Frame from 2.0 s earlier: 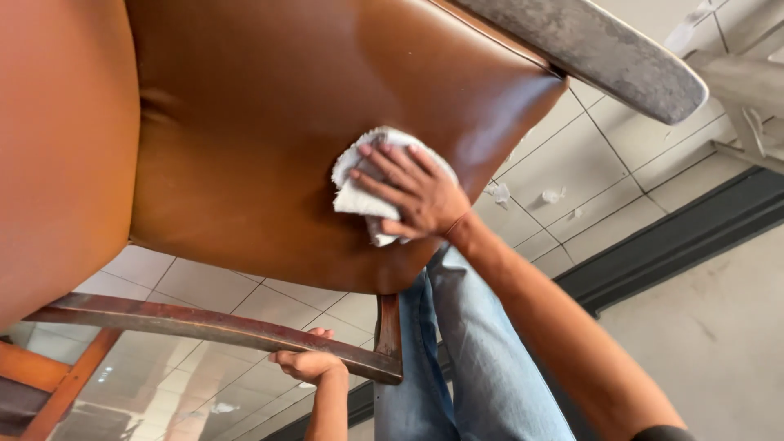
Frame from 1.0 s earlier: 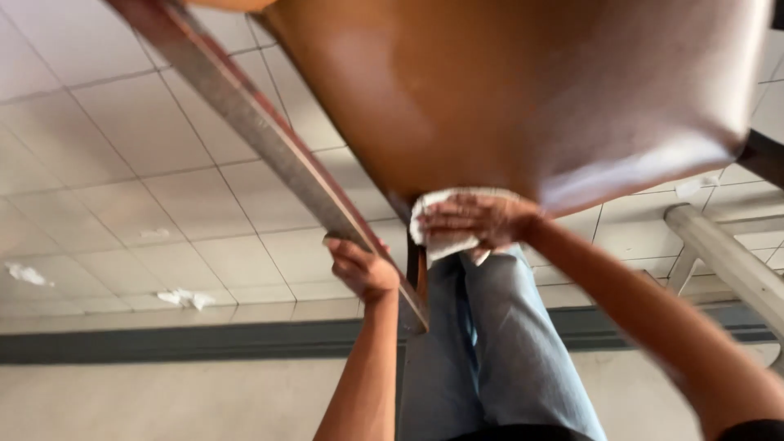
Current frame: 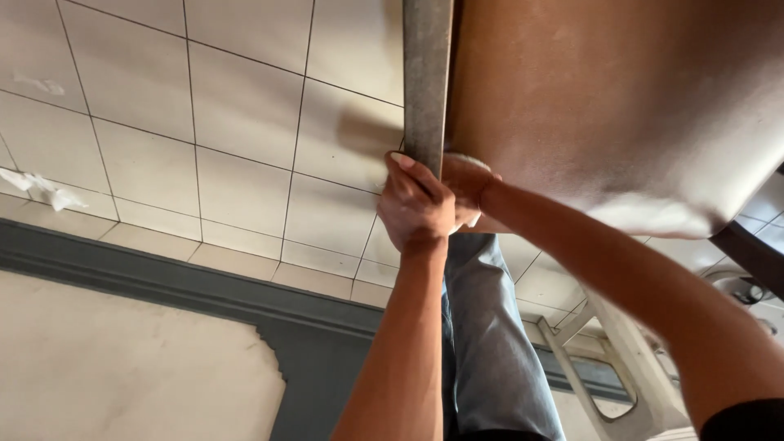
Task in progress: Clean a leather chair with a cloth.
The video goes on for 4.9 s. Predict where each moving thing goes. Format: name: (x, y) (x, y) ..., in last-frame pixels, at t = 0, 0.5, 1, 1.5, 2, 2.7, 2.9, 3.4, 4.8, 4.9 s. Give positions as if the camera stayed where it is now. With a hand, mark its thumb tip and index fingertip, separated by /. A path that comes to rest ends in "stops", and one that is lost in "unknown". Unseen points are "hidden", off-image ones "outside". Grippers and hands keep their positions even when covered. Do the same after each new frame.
white cleaning cloth: (467, 190) (474, 119) (468, 112) (470, 121) (469, 121) outside (497, 66) (482, 98) (668, 165) (634, 164)
left hand: (407, 154)/(411, 165) (400, 149)/(406, 156) (396, 155)/(390, 151) (393, 154)/(400, 159) (394, 156)/(403, 164) (393, 158)/(401, 166) (394, 157)/(403, 167) (397, 153)/(405, 162) (406, 150)/(411, 166) (404, 153)/(410, 169)
right hand: (405, 170)/(394, 124) (396, 184)/(386, 152) (425, 186)/(415, 160) (443, 154)/(417, 113) (461, 172)/(429, 137) outside (471, 91)/(498, 18) (450, 133)/(464, 72) (611, 155)/(670, 132) (583, 146)/(654, 130)

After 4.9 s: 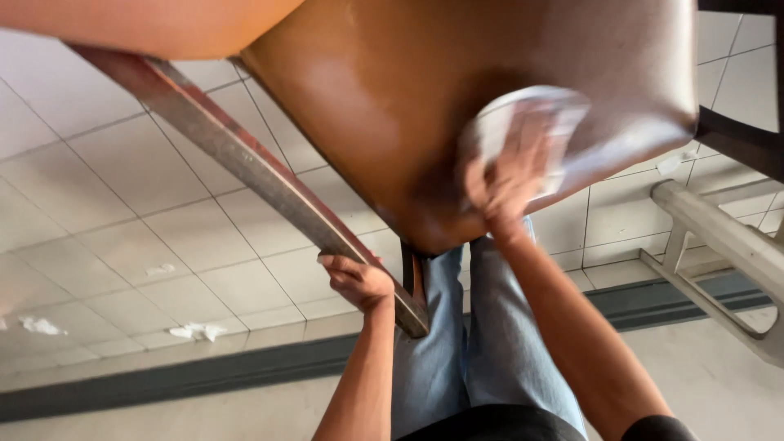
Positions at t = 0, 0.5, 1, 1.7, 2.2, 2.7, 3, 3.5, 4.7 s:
white cleaning cloth: (524, 145) (598, 150) (641, 136) (566, 110) (500, 157) (438, 159) outside (419, 84) (400, 17)
left hand: (322, 255)/(349, 248) (326, 255)/(350, 243) (329, 262)/(354, 251) (320, 262)/(340, 245) (195, 170)/(233, 153) (191, 166)/(238, 150) (186, 164)/(239, 155) (185, 164)/(243, 155) (189, 167)/(250, 160)
right hand: (474, 153)/(523, 109) (543, 135)/(602, 109) (612, 119)/(668, 111) (521, 146)/(522, 90) (488, 200)/(457, 157) (448, 193)/(400, 155) (413, 34)/outside (406, 138)/(379, 79) (375, 69)/outside

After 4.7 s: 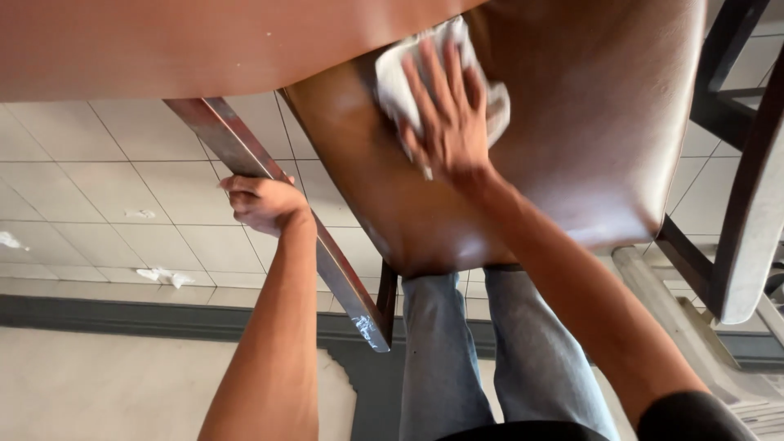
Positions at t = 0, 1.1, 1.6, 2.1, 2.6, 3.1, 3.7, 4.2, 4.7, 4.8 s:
white cleaning cloth: (439, 92) (576, 45) (570, 50) (650, 31) (656, 13) (641, 86) (628, 149) (679, 64) (639, 53) (631, 51)
left hand: (217, 178)/(271, 178) (212, 178)/(255, 179) (213, 186)/(252, 181) (213, 183)/(247, 175) (227, 184)/(256, 173) (220, 178)/(257, 163) (207, 184)/(253, 163) (225, 184)/(265, 169) (221, 183)/(252, 174) (221, 184)/(252, 174)
right hand: (404, 125)/(407, 60) (531, 52)/outside (509, 60)/outside outside outside unknown

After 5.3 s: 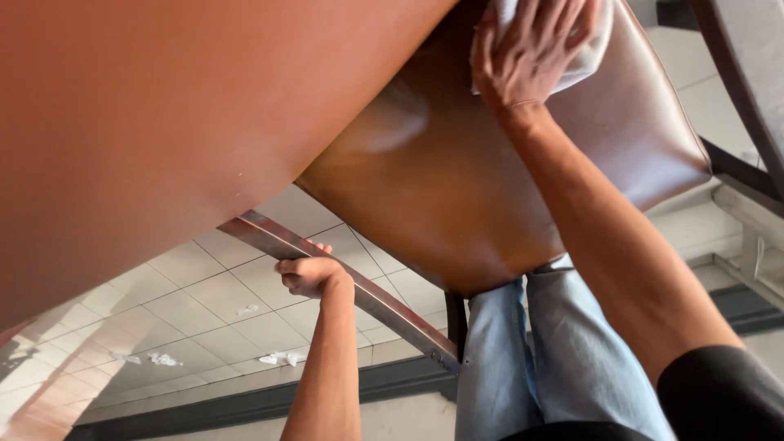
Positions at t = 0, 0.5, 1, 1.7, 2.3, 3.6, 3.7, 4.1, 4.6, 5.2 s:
white cleaning cloth: (545, 37) (577, 22) (370, 171) (389, 223) (360, 183) (441, 103) (456, 100) (541, 39) (586, 42) (507, 162)
left hand: (274, 266)/(305, 248) (274, 263)/(308, 246) (267, 265)/(310, 246) (265, 268)/(301, 248) (271, 264)/(307, 246) (263, 266)/(291, 251) stops
right hand: (492, 31)/outside (518, 49)/(523, 29) (383, 209)/(344, 186) (399, 264)/(362, 239) (374, 216)/(330, 197) (428, 140)/(435, 75) (441, 137)/(442, 80) (505, 90)/(521, 23) (534, 88)/(571, 25) (507, 181)/(509, 138)

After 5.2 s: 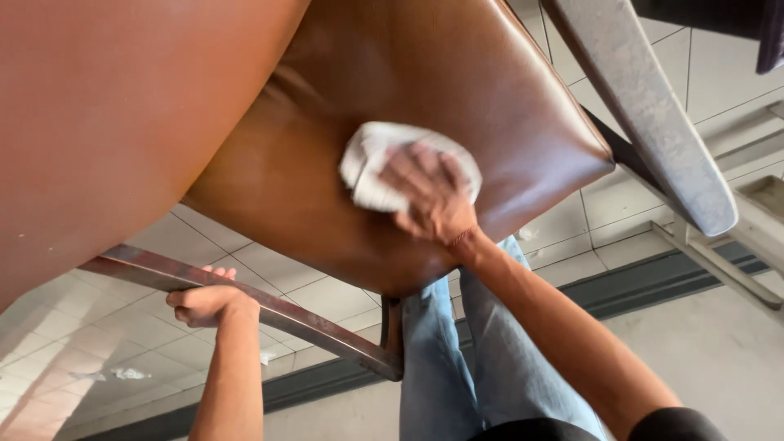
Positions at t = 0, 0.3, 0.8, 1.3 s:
white cleaning cloth: (404, 168) (389, 93) (256, 187) (283, 216)
left hand: (171, 298)/(195, 278) (171, 292)/(192, 274) (166, 291)/(209, 262) (169, 289)/(212, 263)
right hand: (408, 186)/(401, 143) (357, 132)/(343, 77) (262, 241)/(225, 208) (287, 256)/(247, 241)

